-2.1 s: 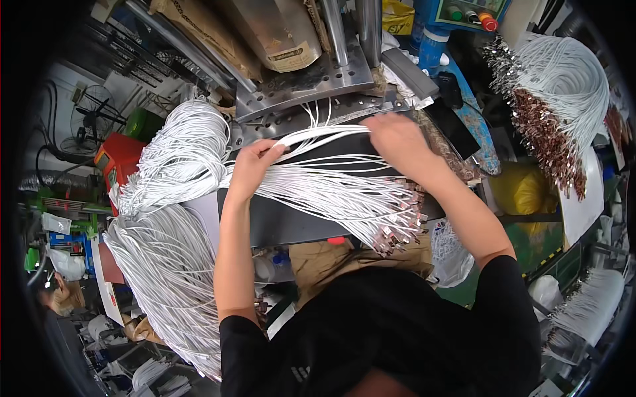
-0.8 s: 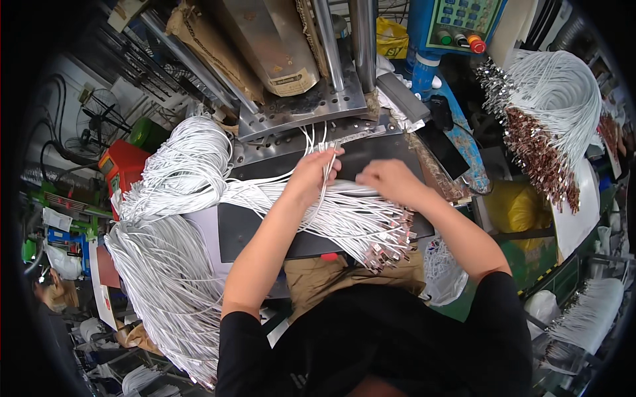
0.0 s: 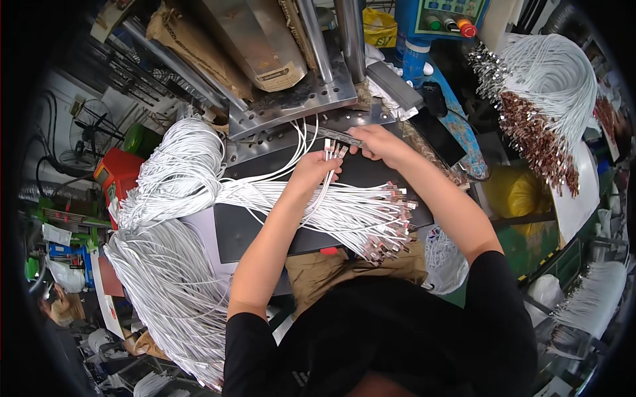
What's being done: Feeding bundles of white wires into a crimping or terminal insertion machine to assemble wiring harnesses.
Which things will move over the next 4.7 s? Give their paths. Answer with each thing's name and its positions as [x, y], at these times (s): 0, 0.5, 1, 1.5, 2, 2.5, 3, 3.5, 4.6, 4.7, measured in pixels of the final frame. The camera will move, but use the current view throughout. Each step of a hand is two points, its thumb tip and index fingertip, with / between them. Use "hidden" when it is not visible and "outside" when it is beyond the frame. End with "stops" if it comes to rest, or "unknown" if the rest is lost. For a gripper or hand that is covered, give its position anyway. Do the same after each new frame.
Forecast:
slotted metal fixture bar: [340, 136] [342, 133] [343, 132] [350, 135] [352, 139] [347, 145] [332, 153] [332, 153] hidden hidden
bunch of four white cables: [303, 141] [303, 141] [303, 141] [303, 141] [303, 141] [303, 141] [281, 146] [167, 134] hidden hidden
bunch of four white cables: [327, 175] [323, 176] [324, 177] [325, 178] [328, 177] [328, 183] [324, 192] [324, 192] [305, 123] [296, 116]
left hand: [341, 160]/[341, 160] [336, 154]/[338, 158] [340, 155]/[341, 162] [334, 151]/[336, 157] [329, 147]/[332, 154] [327, 155]/[331, 166] [279, 116]/[288, 124] [157, 146]/[171, 139] [327, 134]/[316, 139] [316, 127]/[307, 133]
right hand: [350, 135]/[347, 144] [351, 141]/[351, 138] [353, 144]/[350, 138] [353, 148]/[354, 143] [355, 155]/[356, 145] [355, 161]/[356, 151] [314, 85]/[316, 75] [317, 66]/[322, 62] [329, 66]/[332, 62] [310, 61]/[314, 56]

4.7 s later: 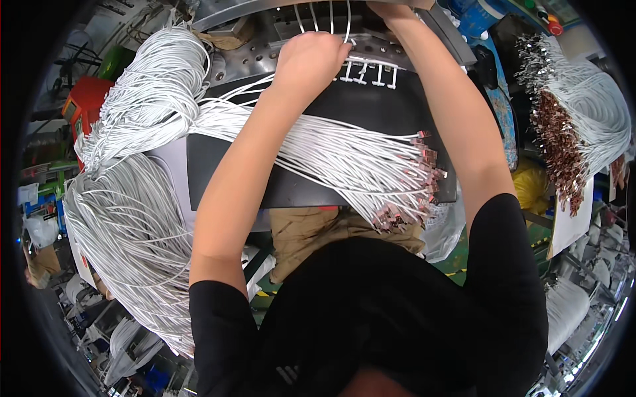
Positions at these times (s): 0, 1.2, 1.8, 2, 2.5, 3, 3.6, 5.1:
bunch of four white cables: [324, 30] [321, 59] stops
white plastic molding runner: [368, 73] [368, 73] [368, 73] [368, 73] [368, 73] [368, 73] [442, 208] hidden
left hand: [346, 50]/[330, 54] [305, 87]/[299, 62] [262, 206]/[271, 213] [271, 198]/[284, 203] [278, 197]/[293, 202] [391, 174]/[393, 132] [242, 106]/[244, 94] [343, 107]/[333, 121]
right hand: outside [400, 54]/[400, 42] [418, 224]/[420, 209] [442, 217]/[448, 199] [436, 202]/[443, 183] [395, 114]/[388, 96] [435, 221]/[434, 227] [417, 95]/[411, 81]

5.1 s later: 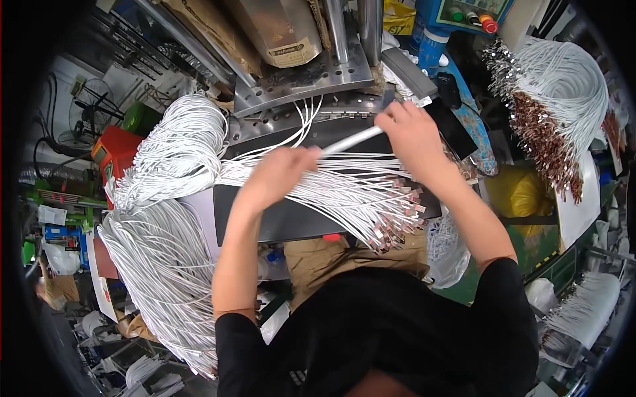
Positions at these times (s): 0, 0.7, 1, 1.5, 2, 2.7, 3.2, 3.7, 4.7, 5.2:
slotted metal fixture bar: [343, 115] [343, 115] [343, 114] [346, 118] [344, 123] [353, 112] [355, 120] [357, 128] [346, 139] [346, 139]
bunch of four white cables: [346, 143] [318, 153] [324, 154] [333, 158] [334, 160] [333, 158] [337, 163] [342, 161] [342, 176] [342, 176]
left hand: [327, 154]/[324, 166] [325, 123]/[332, 121] [333, 131]/[336, 131] [349, 140]/[352, 146] [351, 141]/[353, 147] [337, 129]/[342, 138] [347, 130]/[346, 141] [342, 135]/[338, 150] [307, 120]/[306, 128] [163, 161]/[171, 175]
right hand: [384, 133]/[377, 123] [365, 156]/[359, 147] [360, 127]/[355, 110] [359, 122]/[351, 121] [357, 133]/[351, 126] [361, 128]/[363, 121] unknown

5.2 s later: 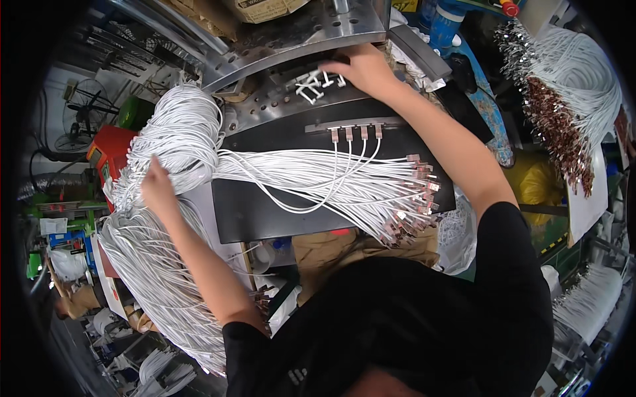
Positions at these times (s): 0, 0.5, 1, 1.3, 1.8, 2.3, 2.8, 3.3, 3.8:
slotted metal fixture bar: [316, 71] [353, 105] stops
slotted metal fixture bar: [353, 124] [341, 115] hidden hidden hidden hidden hidden hidden hidden
bunch of four white cables: [348, 164] [341, 146] [301, 66] [308, 99] [297, 109] stops
white plastic molding runner: [316, 85] [317, 105] stops
left hand: [155, 157]/[165, 171] [354, 167]/[351, 162] [334, 71]/[321, 81] [313, 63]/[307, 66] [299, 65]/[285, 48] [299, 209]/[313, 222] [278, 237]/[285, 241] [281, 241]/[289, 245] [303, 236]/[315, 243]
right hand: [327, 67]/[331, 50] [377, 114]/[372, 102] [328, 17]/[331, 18] [328, 54]/[327, 39] [310, 67]/[317, 53] [484, 120]/[476, 112] [424, 228]/[421, 214] [420, 237]/[417, 223] [435, 224]/[432, 226]

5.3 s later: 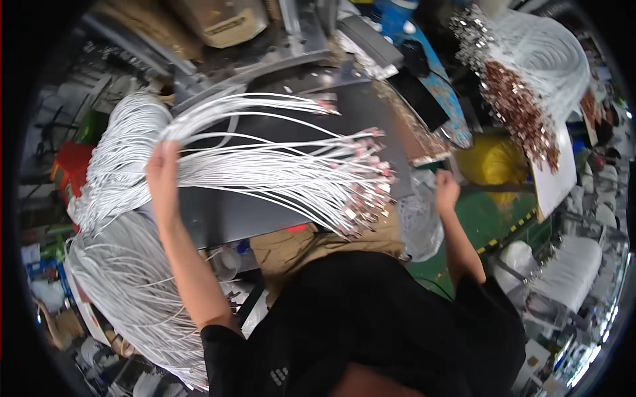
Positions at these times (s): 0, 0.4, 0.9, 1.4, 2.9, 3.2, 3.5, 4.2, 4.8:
bunch of four white cables: hidden hidden [283, 126] [273, 130] [275, 147] [285, 143] [292, 144] [299, 145] [303, 146]
left hand: [175, 144]/[178, 143] [320, 132]/[310, 129] [240, 147]/[236, 148] [250, 124]/[242, 129] [279, 107]/[293, 106] [292, 107]/[300, 108] [307, 120]/[308, 123] [315, 123]/[317, 130] [318, 123]/[320, 130]
right hand: [438, 172]/[438, 175] [334, 135]/[327, 98] [328, 126]/[331, 116] [297, 137]/[300, 129] [313, 130]/[314, 125] [321, 105]/[315, 87] [321, 113]/[310, 98] [332, 98]/[318, 99] [323, 107]/[315, 100]

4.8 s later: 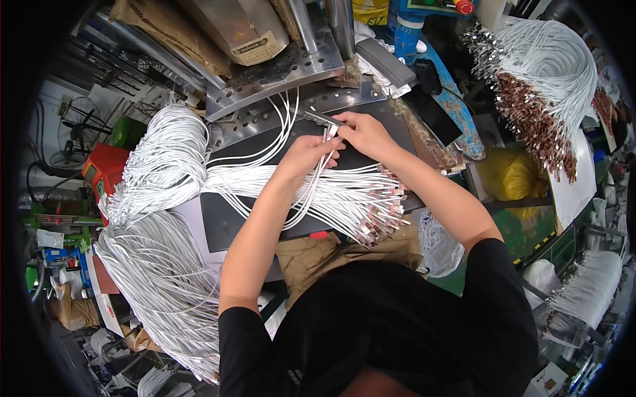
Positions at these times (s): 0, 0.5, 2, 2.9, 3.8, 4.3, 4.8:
slotted metal fixture bar: [326, 120] [331, 124] [341, 119] [328, 137] [328, 137] [326, 134] hidden
slotted metal fixture bar: hidden hidden hidden hidden [290, 82] [328, 102] [328, 102]
bunch of four white cables: [322, 162] [322, 163] [326, 160] [327, 175] [327, 175] [328, 162] [283, 89]
white plastic molding runner: hidden hidden hidden hidden [290, 96] [326, 118] [326, 118]
left hand: [337, 141]/[340, 148] [338, 146]/[337, 151] [325, 133]/[328, 145] [275, 111]/[269, 108] [144, 170]/[151, 181] [338, 184]/[338, 172] [305, 98]/[294, 107]
right hand: [341, 126]/[334, 120] [344, 134]/[337, 127] [347, 136]/[348, 127] [333, 101]/[337, 93] [305, 70]/[308, 63] [360, 132]/[359, 124] [299, 45]/[298, 48]

